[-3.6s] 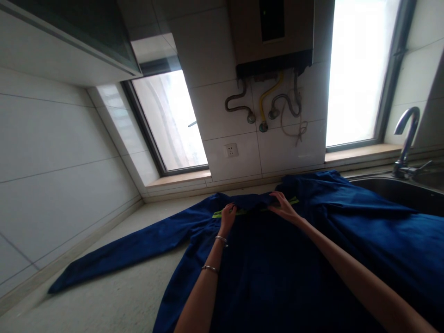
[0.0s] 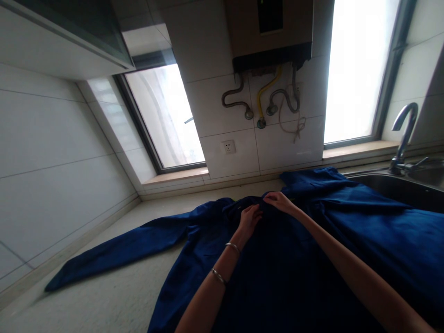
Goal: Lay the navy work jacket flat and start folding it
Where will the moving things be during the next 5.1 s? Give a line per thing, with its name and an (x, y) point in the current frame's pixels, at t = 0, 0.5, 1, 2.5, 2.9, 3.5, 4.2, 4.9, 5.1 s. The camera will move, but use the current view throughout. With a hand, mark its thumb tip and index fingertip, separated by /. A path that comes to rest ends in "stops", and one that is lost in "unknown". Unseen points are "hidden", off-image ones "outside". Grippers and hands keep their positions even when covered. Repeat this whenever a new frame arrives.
right hand: (264, 201)/(264, 203) (267, 199)/(267, 200) (262, 210)/(258, 201) (252, 208)/(245, 205) (256, 204)/(249, 202) (262, 194)/(259, 195) (254, 205)/(250, 204) (252, 210)/(250, 209) (250, 214)/(248, 214)

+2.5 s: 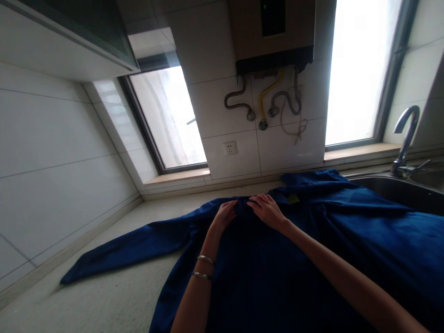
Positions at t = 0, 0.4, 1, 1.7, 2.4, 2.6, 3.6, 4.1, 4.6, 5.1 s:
navy work jacket with reflective stripes: (254, 259) (254, 259) (253, 260) (253, 260) (252, 258) (249, 256) (249, 247) (250, 251) stops
right hand: (254, 209)/(247, 205) (257, 204)/(251, 202) (264, 195)/(261, 196) (256, 206)/(251, 205) (254, 211)/(251, 210) (252, 214)/(249, 214) unknown

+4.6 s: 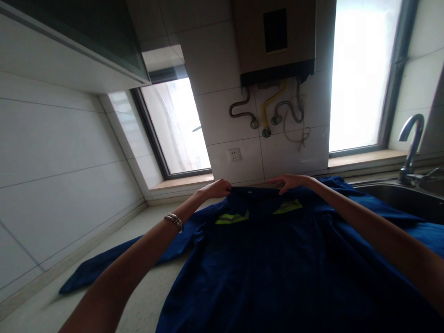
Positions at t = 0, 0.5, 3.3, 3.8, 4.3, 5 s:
left hand: (228, 195)/(230, 195) (228, 193)/(232, 186) (233, 214)/(232, 208) unknown

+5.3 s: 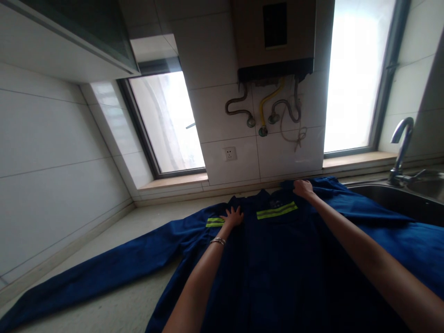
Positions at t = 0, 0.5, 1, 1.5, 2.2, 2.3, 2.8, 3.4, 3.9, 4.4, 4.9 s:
right hand: (296, 189)/(295, 187) (282, 193)/(282, 193) (290, 203)/(287, 205) (287, 198)/(286, 198) (285, 186)/(284, 187) (287, 184)/(286, 183) (259, 210)/(260, 201) (265, 205)/(267, 201) (268, 201)/(272, 197) stops

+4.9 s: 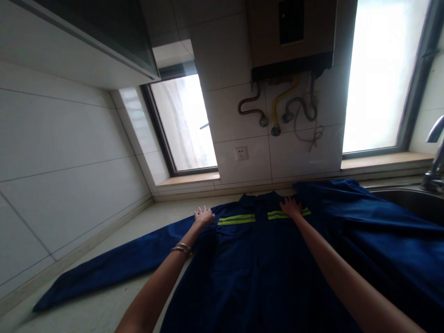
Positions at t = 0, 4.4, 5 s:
navy work jacket with reflective stripes: (261, 263) (268, 302) (268, 302)

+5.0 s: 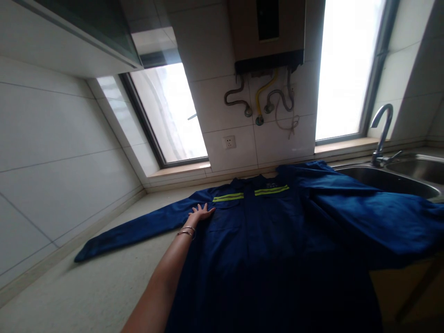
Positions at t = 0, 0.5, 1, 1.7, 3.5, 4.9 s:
navy work jacket with reflective stripes: (251, 244) (251, 244) (251, 244) (251, 244) hidden (257, 225)
left hand: (215, 208)/(207, 204) (226, 203)/(220, 196) (240, 199)/(238, 193) (237, 194)/(237, 189) unknown

